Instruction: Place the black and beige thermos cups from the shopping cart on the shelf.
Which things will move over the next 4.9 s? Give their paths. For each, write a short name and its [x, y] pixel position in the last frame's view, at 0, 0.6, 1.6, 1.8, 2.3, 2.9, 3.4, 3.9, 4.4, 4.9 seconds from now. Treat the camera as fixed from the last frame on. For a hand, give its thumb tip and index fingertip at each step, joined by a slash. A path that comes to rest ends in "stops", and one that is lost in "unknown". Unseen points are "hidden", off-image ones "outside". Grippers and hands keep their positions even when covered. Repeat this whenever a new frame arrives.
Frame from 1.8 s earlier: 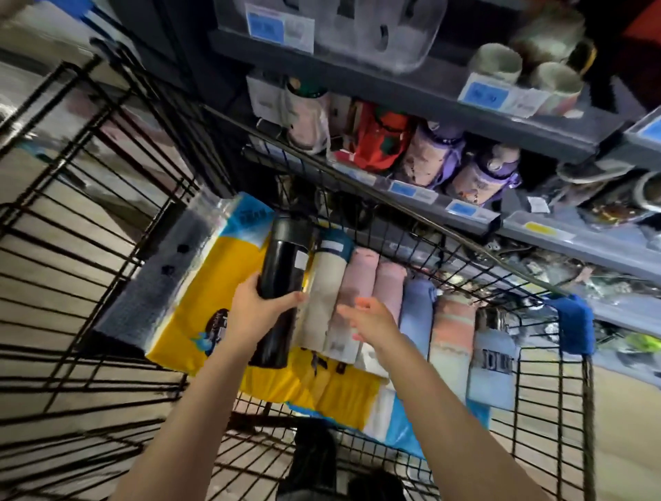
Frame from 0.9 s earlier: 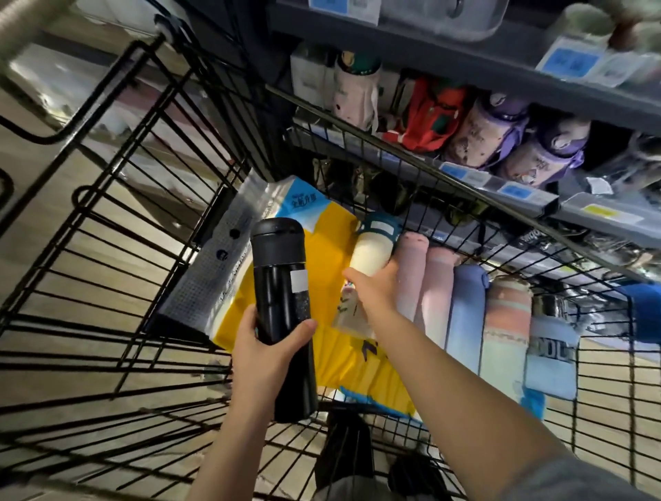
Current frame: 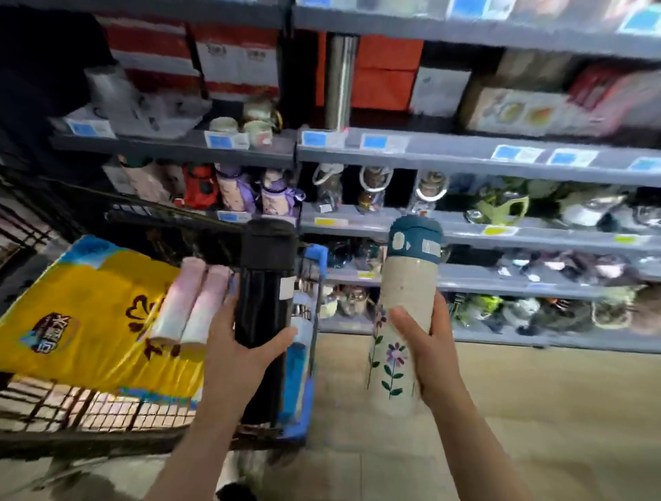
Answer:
black thermos cup: [265, 320] [439, 210] [383, 105] [380, 106] [358, 119] [351, 125] [434, 78] [485, 51] [460, 62] [440, 55]
beige floral thermos with teal lid: [404, 312] [535, 242] [447, 100] [437, 93] [389, 95] [380, 93] [384, 87] stops
left hand: [300, 335]/[266, 302] [414, 243]/[390, 222] [376, 149]/[356, 131] [374, 150]/[354, 131] [362, 155]/[331, 145] [354, 163]/[325, 149] [421, 161]/[396, 132] [394, 146]/[378, 125] [377, 178]/[369, 136] [373, 181]/[370, 136]
right hand: [388, 317]/[405, 288] [515, 238]/[522, 220] [440, 88]/[448, 101] [422, 92]/[443, 95] [373, 98]/[394, 96] [362, 96]/[386, 94] [410, 130]/[403, 139] [462, 92]/[465, 99] [435, 88]/[453, 94] [408, 96]/[429, 99]

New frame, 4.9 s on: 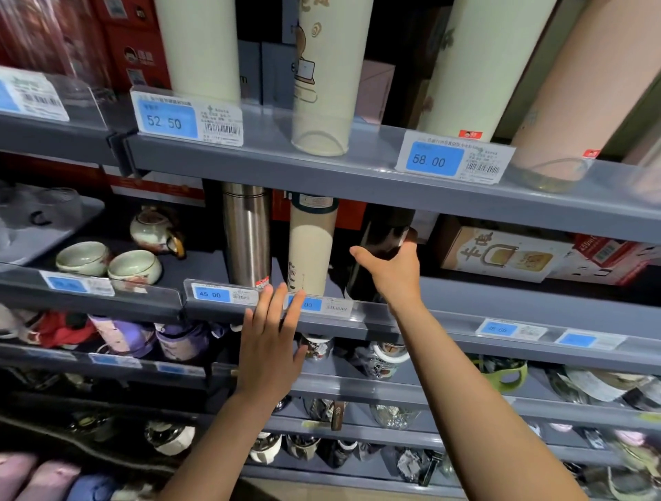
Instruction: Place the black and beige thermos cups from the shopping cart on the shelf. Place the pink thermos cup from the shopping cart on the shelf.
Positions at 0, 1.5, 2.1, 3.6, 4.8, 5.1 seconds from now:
pink and white gradient thermos: [12, 473] [12, 473] outside outside [313, 343] [304, 319]
pink and white gradient thermos: [50, 482] [50, 482] outside outside [506, 303] [507, 270]
left hand: [301, 355]/[296, 294] outside outside outside [382, 394]/[331, 339] [390, 366]/[330, 305]
right hand: [353, 247]/[384, 250] outside outside outside [510, 289]/[501, 282] [498, 254]/[524, 263]

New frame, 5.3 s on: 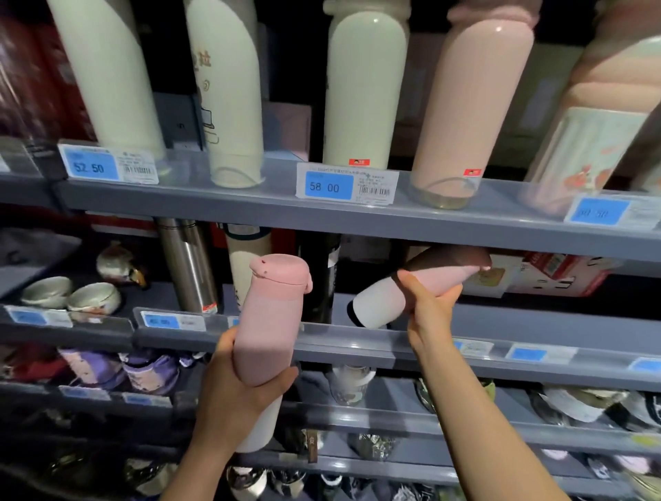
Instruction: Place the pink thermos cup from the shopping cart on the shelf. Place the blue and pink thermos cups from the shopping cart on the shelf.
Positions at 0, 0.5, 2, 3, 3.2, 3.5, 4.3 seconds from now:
pink and white gradient thermos: [266, 346] [279, 356] [528, 319] [450, 287] [450, 286] [452, 286] [451, 292]
pink and white gradient thermos: [418, 286] [386, 288] [395, 285] stops
left hand: [306, 372]/[261, 328] [308, 391]/[268, 343] [412, 337]/[385, 310] [399, 316]/[358, 281] [398, 313]/[359, 281] [401, 312]/[359, 279] outside
right hand: [397, 275]/[442, 272] [360, 281]/[398, 273] [521, 308]/[529, 303] [427, 285]/[459, 286] [426, 283]/[459, 281] [432, 306]/[469, 282] [245, 487]/[248, 490]

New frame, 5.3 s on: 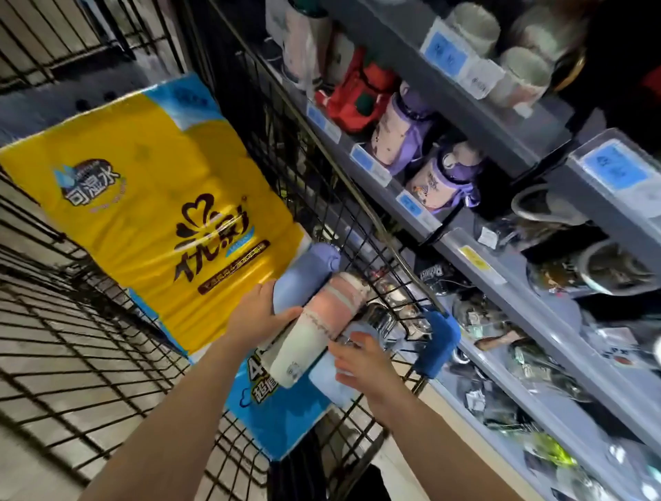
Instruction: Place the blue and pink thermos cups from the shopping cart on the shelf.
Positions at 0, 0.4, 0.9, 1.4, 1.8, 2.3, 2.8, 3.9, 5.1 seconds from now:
blue and white gradient thermos: [297, 289] [257, 285] [196, 311] [188, 302] [256, 372] outside outside outside outside
peach pink and cream patterned thermos: [315, 331] [314, 327] [309, 319] [316, 322] [436, 402] outside outside outside outside
left hand: [305, 306]/[275, 285] [274, 293]/[255, 289] [233, 351]/[180, 312] [225, 344]/[172, 308] [307, 425]/[236, 369] outside outside outside outside
right hand: [327, 343]/[343, 335] [310, 317]/[331, 324] [287, 299]/[334, 313] [289, 326]/[329, 293] [434, 465]/[445, 349] outside outside outside outside

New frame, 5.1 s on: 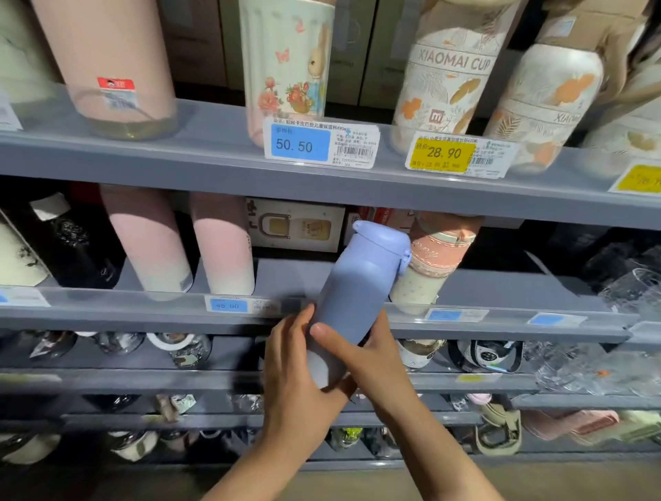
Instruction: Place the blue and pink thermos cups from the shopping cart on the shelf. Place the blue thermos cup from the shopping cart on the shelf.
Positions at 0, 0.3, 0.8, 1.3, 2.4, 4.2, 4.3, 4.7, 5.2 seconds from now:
blue and white gradient thermos: [353, 302] [330, 286] [324, 251] stops
left hand: [357, 375]/[316, 308] [263, 317]/[254, 280] [266, 327]/[251, 297] [266, 337]/[250, 296] [272, 326]/[246, 293] outside outside outside outside
right hand: [307, 334]/[334, 301] [317, 280]/[320, 263] [311, 246]/[332, 225] [299, 258]/[329, 243] [405, 275]/[455, 242] outside outside outside outside

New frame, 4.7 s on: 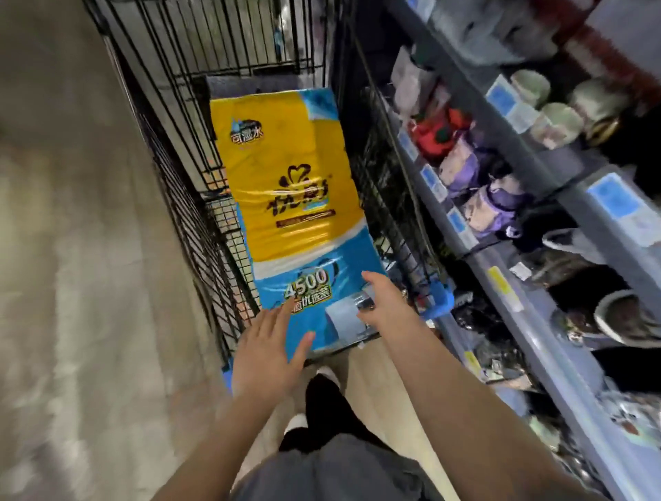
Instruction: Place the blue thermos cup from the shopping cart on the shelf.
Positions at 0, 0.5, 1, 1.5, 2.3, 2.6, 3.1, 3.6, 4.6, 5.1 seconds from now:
light blue bottle with silver cap: [359, 310] [359, 295] [337, 260] [431, 338] hidden hidden hidden hidden hidden hidden
left hand: [310, 331]/[290, 301] [313, 345]/[296, 332] [314, 352]/[298, 334] [314, 362]/[303, 338] outside outside outside outside outside outside
right hand: [349, 270]/[360, 284] [338, 277]/[376, 306] [316, 268]/[357, 254] [377, 361]/[477, 303] unknown

